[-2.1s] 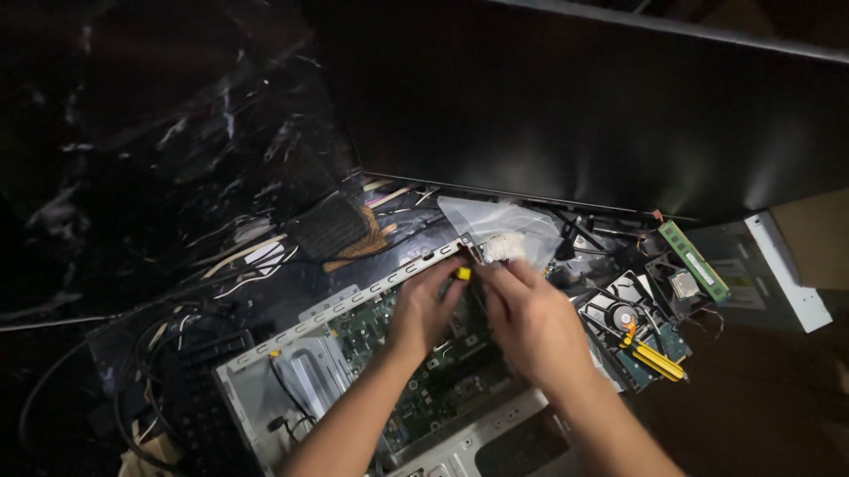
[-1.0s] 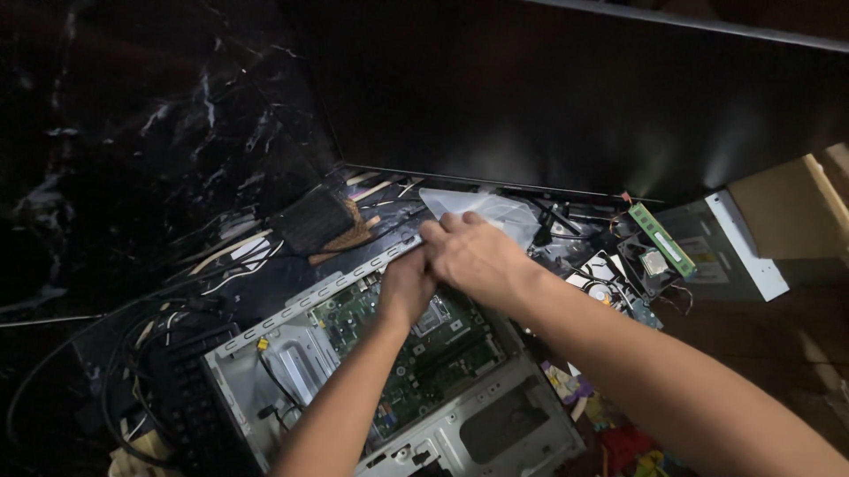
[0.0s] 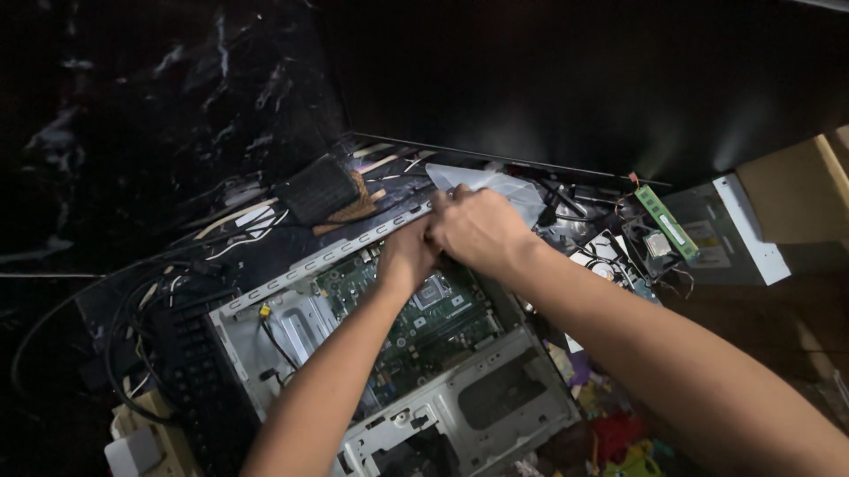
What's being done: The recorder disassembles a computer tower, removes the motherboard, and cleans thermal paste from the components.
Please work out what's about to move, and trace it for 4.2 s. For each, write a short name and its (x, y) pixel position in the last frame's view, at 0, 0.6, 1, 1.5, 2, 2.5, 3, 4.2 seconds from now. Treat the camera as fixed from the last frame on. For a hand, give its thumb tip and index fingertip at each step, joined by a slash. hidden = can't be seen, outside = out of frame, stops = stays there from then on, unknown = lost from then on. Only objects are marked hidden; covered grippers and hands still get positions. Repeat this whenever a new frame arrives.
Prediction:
yellow-handled screwdriver: hidden hidden hidden hidden (521, 269) (499, 307) (483, 311) (626, 252)
left hand: (441, 235)/(439, 220) (440, 242)/(439, 221) (434, 243)/(431, 229) (425, 248)/(428, 230) (424, 238)/(426, 248) (416, 237)/(429, 232) (416, 236)/(430, 228) (524, 230)/(529, 223)
right hand: (451, 230)/(455, 223) (449, 239)/(460, 233) (448, 234)/(444, 224) (456, 243)/(439, 229) (538, 288)/(537, 263) (515, 322)/(512, 299) (494, 327)/(491, 305) (651, 262)/(654, 248)

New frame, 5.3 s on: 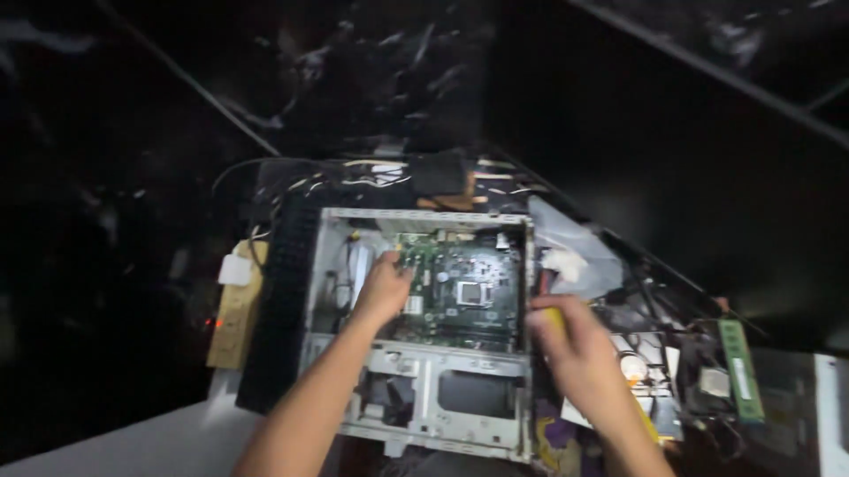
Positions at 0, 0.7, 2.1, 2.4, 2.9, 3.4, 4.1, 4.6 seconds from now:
green motherboard: (455, 294) (449, 297) (446, 304) (445, 303) (447, 308) (438, 294) (435, 288) (408, 282)
yellow-handled screwdriver: (553, 318) hidden hidden hidden hidden (553, 284) (542, 301) (597, 308)
left hand: (409, 269)/(399, 259) (401, 266)/(394, 272) (405, 263)/(403, 262) (398, 268)/(392, 267) (390, 271)/(394, 266) (373, 277)/(384, 275) (366, 303)/(375, 289) (343, 330)/(314, 308)
right hand: (557, 311)/(547, 309) (483, 297)/(484, 274) (487, 305)/(482, 289) (489, 324)/(483, 285) (520, 332)/(505, 307) (535, 270)/(547, 244) (519, 286)/(536, 255) (593, 267)/(610, 209)

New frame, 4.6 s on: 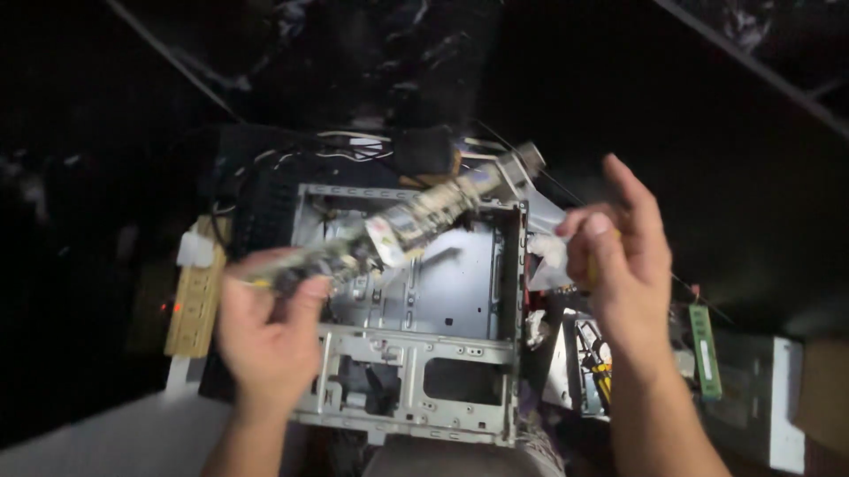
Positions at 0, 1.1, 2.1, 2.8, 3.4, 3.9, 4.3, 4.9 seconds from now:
green motherboard: (391, 236) (464, 308) (485, 307) (484, 305) (476, 302) stops
yellow-handled screwdriver: (589, 265) (580, 295) (597, 346) (576, 353) (624, 346) (639, 333) (673, 290) (645, 278)
left hand: (319, 285)/(287, 260) (379, 369)/(394, 383) (480, 333)/(478, 300) (471, 281)/(478, 267) (427, 257)/(452, 224) (440, 292)/(451, 267) (462, 297)/(454, 294) (481, 329)/(484, 302)
right hand: (589, 223)/(610, 162) (555, 287)/(557, 274) (567, 332)/(581, 301) (542, 335)/(547, 309) (596, 339)/(595, 301) (613, 329)/(612, 295) (682, 276)/(685, 251) (666, 280)/(663, 273)

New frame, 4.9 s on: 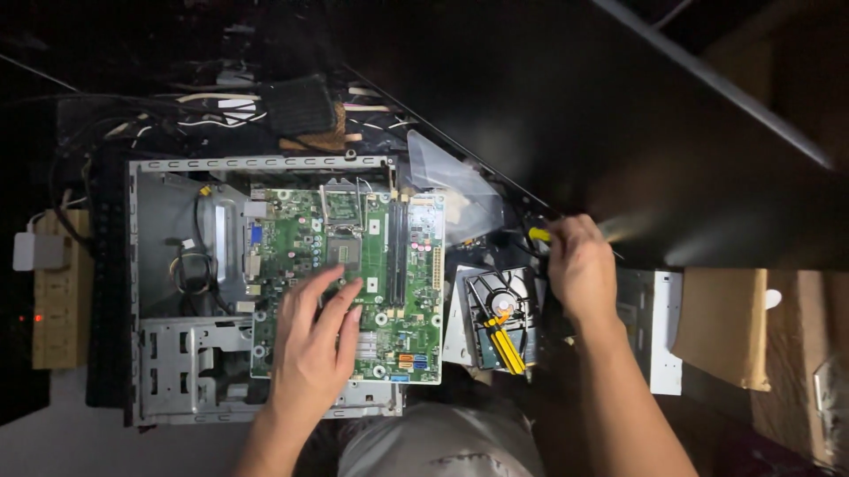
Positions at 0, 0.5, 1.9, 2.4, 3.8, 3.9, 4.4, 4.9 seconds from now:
green motherboard: (348, 285) (348, 285) (334, 294) (368, 300) (394, 263) (384, 264) (350, 304) (320, 321)
yellow-handled screwdriver: (540, 235) hidden (543, 260) stops
small black brush: (520, 219) (506, 218) (306, 300) (320, 327) (401, 262) (408, 257) (400, 271) (371, 264)
left hand: (356, 312)/(355, 283) (337, 327)/(336, 300) (268, 305)/(241, 265) (275, 262)/(281, 251) (265, 316)/(237, 281) (268, 314)/(244, 281) (243, 332)/(228, 295) (221, 318)/(216, 292)
right hand: (555, 237)/(553, 230) (528, 231)/(527, 219) (290, 311)/(286, 295) (316, 344)/(307, 328) unknown

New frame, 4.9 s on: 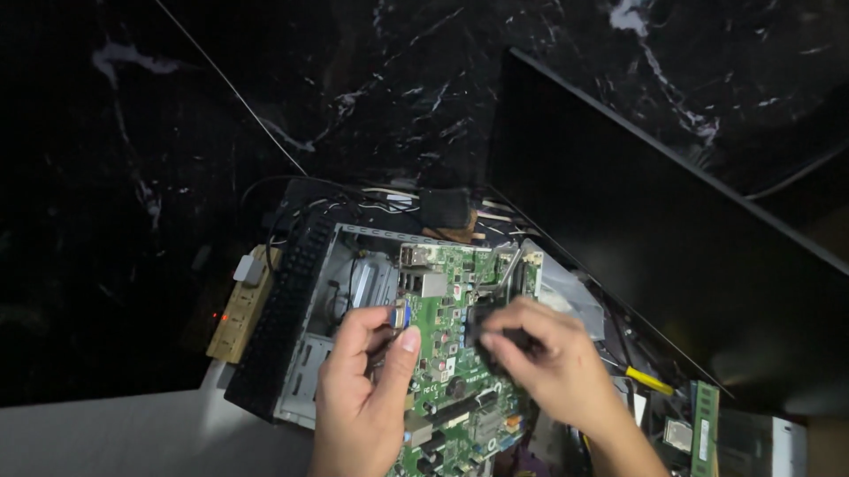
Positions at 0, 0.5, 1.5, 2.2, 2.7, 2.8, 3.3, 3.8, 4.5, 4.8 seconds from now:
green motherboard: (464, 360) (449, 356) (454, 356) (459, 348) stops
small black brush: (497, 334) (486, 339) (483, 343) (513, 315) (492, 334) (477, 358) (481, 334) (477, 337) (463, 369) (469, 358)
left hand: (413, 334)/(408, 319) (413, 324)/(407, 313) (431, 322)/(420, 311) (441, 310)/(430, 303) (439, 308)/(427, 301) (437, 306)/(426, 299) (443, 306)/(433, 297) stops
right hand: (486, 344)/(487, 333) (474, 342)/(475, 339) (483, 330)/(488, 325) (514, 332)/(515, 309) (494, 341)/(493, 326) (482, 361)/(475, 348) (493, 331)/(486, 317) (486, 342)/(474, 335) (484, 352)/(474, 349) (485, 352)/(477, 340)

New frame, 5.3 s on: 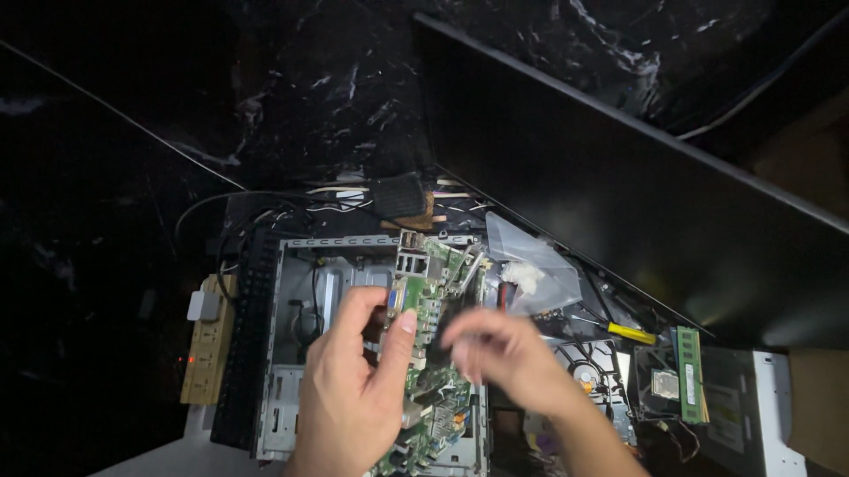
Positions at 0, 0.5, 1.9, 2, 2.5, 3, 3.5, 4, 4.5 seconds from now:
green motherboard: (434, 358) (434, 363) (405, 351) (411, 351) (395, 339) (399, 331) (403, 327) (392, 343) (422, 366)
small black brush: (448, 344) (465, 300) (597, 303) (532, 329) (415, 404) (482, 335) (443, 340) (515, 321) (488, 278)
left hand: (410, 315)/(399, 306) (408, 302)/(399, 295) (390, 385)/(334, 301) (397, 378)/(337, 296) (371, 358)/(318, 285) (385, 381)/(329, 296) (391, 388)/(330, 303) (366, 388)/(309, 308) (354, 403)/(329, 320)
right hand: (469, 334)/(463, 323) (462, 331)/(461, 313) (607, 317)/(609, 301) (540, 355)/(540, 332) (446, 405)/(439, 383) (481, 351)/(477, 331) (473, 353)/(472, 334) (518, 330)/(527, 325) (499, 295)/(509, 284)

